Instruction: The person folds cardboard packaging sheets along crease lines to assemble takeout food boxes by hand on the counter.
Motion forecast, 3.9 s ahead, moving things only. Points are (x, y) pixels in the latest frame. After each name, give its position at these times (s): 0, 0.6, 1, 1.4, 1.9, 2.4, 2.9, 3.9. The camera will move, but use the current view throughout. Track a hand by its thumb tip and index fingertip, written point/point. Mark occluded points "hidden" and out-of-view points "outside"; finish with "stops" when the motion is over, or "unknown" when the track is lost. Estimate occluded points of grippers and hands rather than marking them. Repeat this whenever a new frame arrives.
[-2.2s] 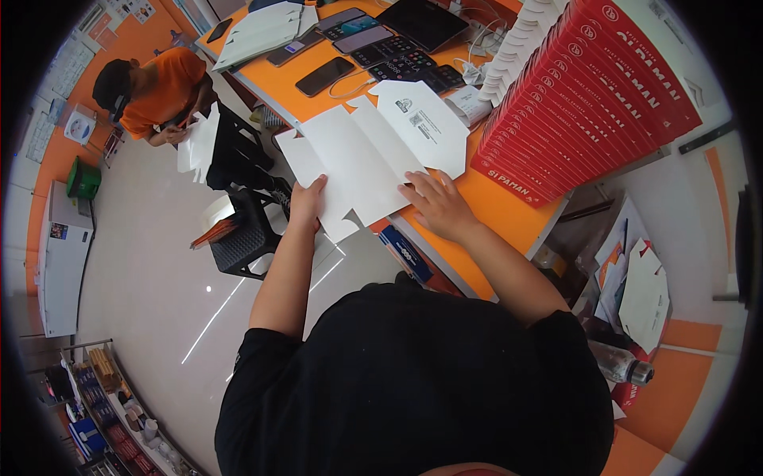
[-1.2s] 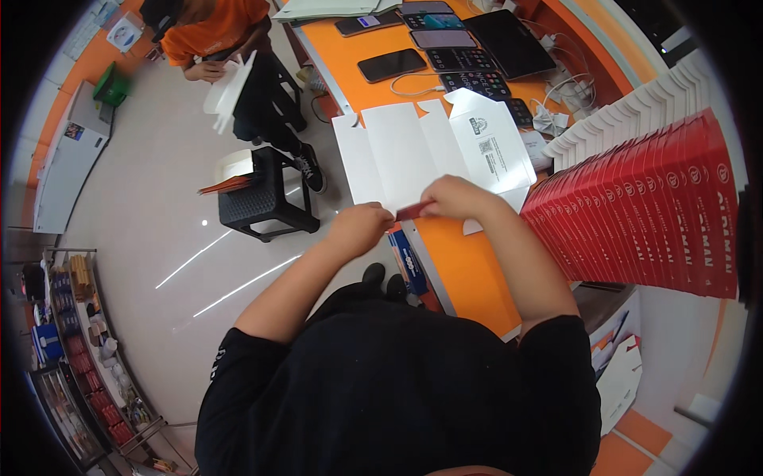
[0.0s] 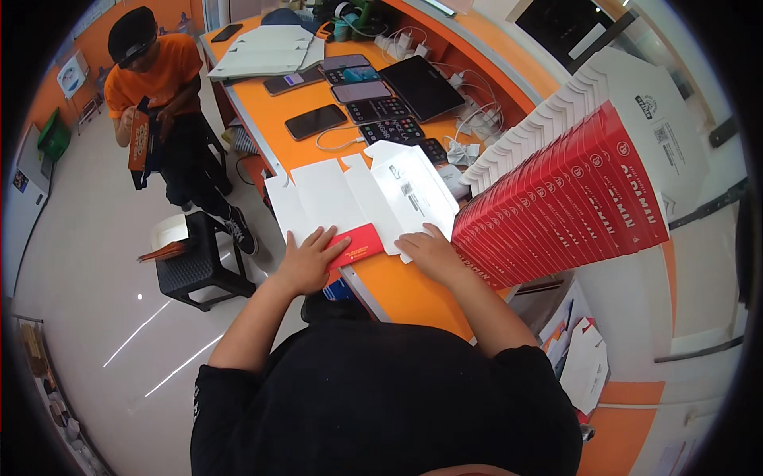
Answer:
stack of flat white-and-red box blanks: (361, 205) (354, 210) (352, 211) (356, 215) (327, 182) (350, 210) (355, 211) (357, 225)
left hand: (330, 268)/(346, 238) (327, 280)/(349, 248) (318, 245)/(301, 213) (285, 208)/(274, 194) (262, 271)/(275, 265) (320, 283)/(316, 278) (321, 256)/(324, 259) (339, 304)/(342, 284)
right hand: (411, 251)/(399, 242) (399, 242)/(390, 209) (402, 276)/(418, 244) (391, 261)/(384, 250) (412, 200)/(405, 179) (409, 175)/(401, 162) (359, 293)/(353, 256) (370, 284)/(362, 266)

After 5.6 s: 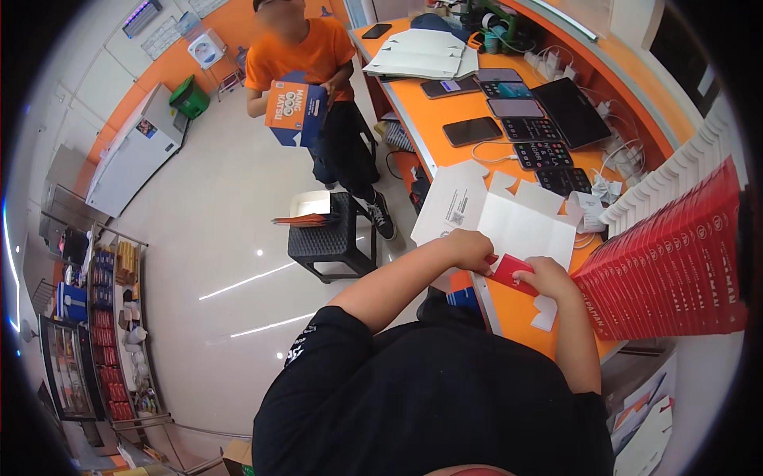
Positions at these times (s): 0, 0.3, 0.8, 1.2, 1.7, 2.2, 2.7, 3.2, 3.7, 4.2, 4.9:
stack of flat white-and-red box blanks: (501, 232) (504, 226) (504, 225) (505, 237) (493, 237) (488, 236) (487, 235) (494, 247) (525, 210) (514, 204) (514, 204)
left hand: (488, 273)/(481, 260) (492, 271)/(487, 249) (497, 262)/(513, 251) (506, 278)/(510, 260) (498, 272)/(489, 268) (496, 278)/(484, 271) (489, 291)/(481, 277) (484, 302)/(477, 292) (478, 254)/(489, 235) (463, 287)/(478, 257) (431, 274)/(434, 264)
right hand: (515, 275)/(523, 272) (513, 273)/(526, 247) (518, 270)/(532, 247) (520, 337)/(537, 309) (540, 322)/(545, 313) (536, 305)/(540, 296) (533, 301)/(556, 277) (551, 294)/(549, 281) (559, 272)/(561, 260) (544, 289)/(538, 285) outside

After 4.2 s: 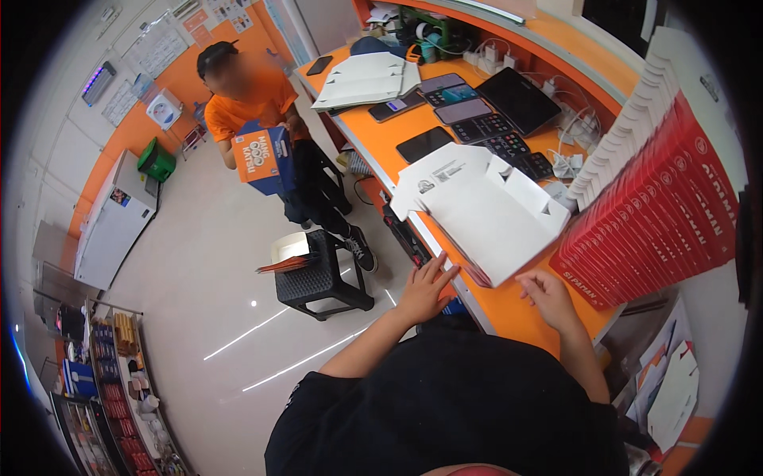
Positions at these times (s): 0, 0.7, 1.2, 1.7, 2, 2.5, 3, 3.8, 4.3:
red-and-white cardboard takeout box: (674, 399) (674, 399) (674, 399) (674, 399) (686, 391) (688, 398) hidden (364, 278) (383, 253)
left hand: (448, 297)/(454, 265) (414, 293)/(414, 283) (432, 287)/(432, 278) (452, 290)/(447, 283) (455, 299)/(450, 296) (472, 297)/(464, 301) (449, 282)/(442, 281) (355, 293)/(367, 256) (364, 276)/(361, 243)
right hand: (524, 280)/(517, 278) outside (692, 311)/(686, 302) (650, 390)/(648, 396) (659, 396)/(657, 394) (665, 394)/(665, 409) unknown

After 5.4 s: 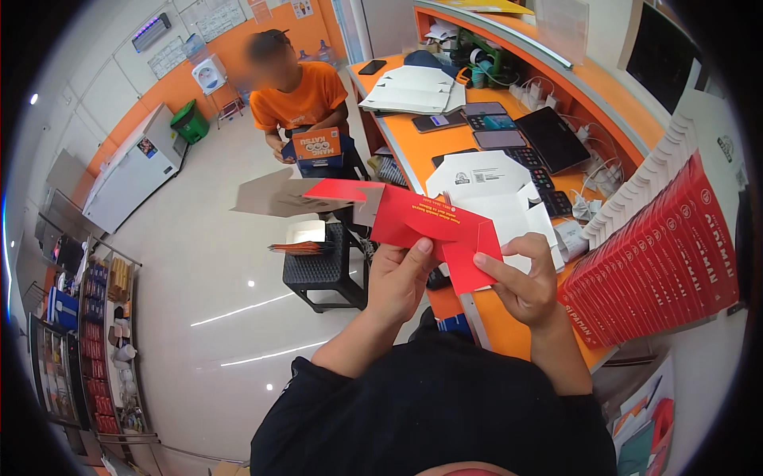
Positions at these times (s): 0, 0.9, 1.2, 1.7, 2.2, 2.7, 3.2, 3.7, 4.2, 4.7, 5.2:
red-and-white cardboard takeout box: (393, 220) (388, 227) (376, 236) (468, 221) (500, 219) (498, 218) (500, 190) (481, 183) (482, 202) (472, 212) (471, 214)
left hand: (421, 240)/(429, 215) (438, 253)/(438, 226) (442, 261)/(446, 233) (460, 289)/(468, 277) (463, 282)/(477, 271) (467, 266)/(474, 254) (464, 240)/(471, 227) (463, 249)/(473, 231) (472, 259)/(483, 239) (472, 261)/(483, 245) (471, 262)/(484, 248)
right hand: (486, 273)/(478, 253) (475, 267)/(470, 248) (463, 272)/(464, 245) (515, 259)/(522, 225) (522, 263)/(534, 237) (511, 267)/(520, 247) (523, 238)/(531, 221) (511, 243)/(519, 228) (522, 246)/(519, 238) (511, 247)/(506, 236) (507, 252)/(502, 243)

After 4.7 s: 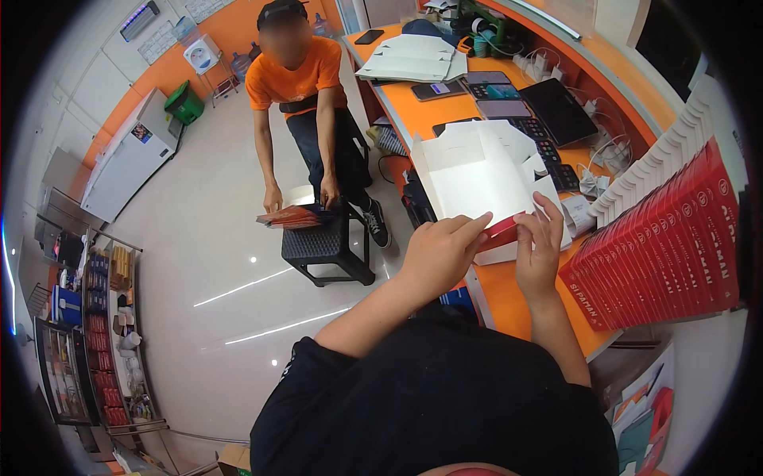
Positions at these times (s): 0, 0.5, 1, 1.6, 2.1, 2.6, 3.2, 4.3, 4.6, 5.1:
red-and-white cardboard takeout box: (479, 184) (477, 186) (487, 178) (476, 181) (476, 195) (498, 202) (507, 205) (493, 208) (490, 205) (470, 200)
left hand: (478, 236)/(489, 219) (477, 237)/(491, 223) (482, 242)/(507, 222) (480, 244)/(497, 226) (475, 238)/(482, 227) (482, 260)/(501, 226) (485, 262)/(508, 235) (487, 261)/(500, 229) (484, 260)/(501, 225) (478, 263)/(494, 232)
right hand: (518, 223)/(514, 210) (515, 228)/(510, 218) (525, 218)/(527, 197) (512, 222)/(512, 205) (501, 252)/(501, 232) (519, 244)/(518, 229) (523, 246)/(520, 237) (503, 261)/(513, 230) (509, 258)/(517, 229) (500, 261)/(525, 230)

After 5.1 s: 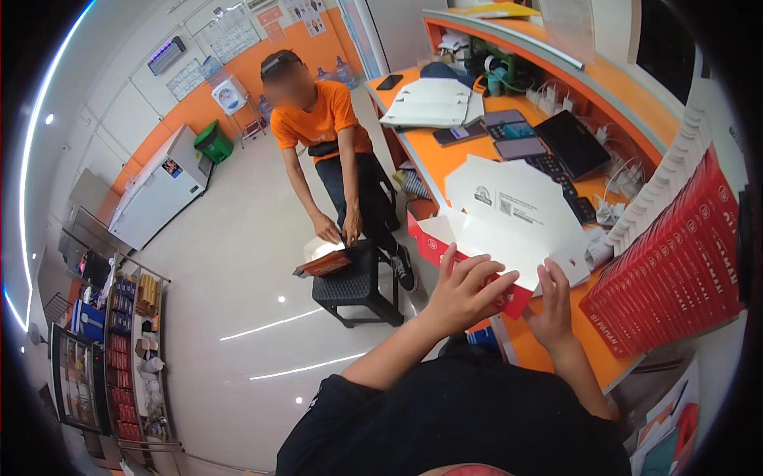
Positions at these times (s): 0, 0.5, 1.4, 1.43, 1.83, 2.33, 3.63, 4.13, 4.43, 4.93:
red-and-white cardboard takeout box: (489, 240) (509, 245) (506, 253) (506, 255) (504, 263) (511, 247) (498, 245) (506, 244) (531, 244) (514, 250)
left hand: (498, 299)/(511, 270) (460, 273)/(464, 249) (476, 300)/(484, 287) (478, 300)/(484, 289) (495, 296)/(492, 293) (511, 272)/(511, 273) (511, 284)/(514, 282) (516, 286)/(526, 275) (497, 272)/(507, 256) (501, 260)/(494, 229)
right hand: (520, 297)/(541, 266) (537, 289)/(556, 260) (527, 310)/(531, 304) (526, 312)/(531, 306) (524, 324)/(531, 320) (547, 281)/(553, 276) (529, 292)/(529, 285) (525, 299)/(538, 268) (538, 291)/(554, 260) (526, 300)/(529, 276)

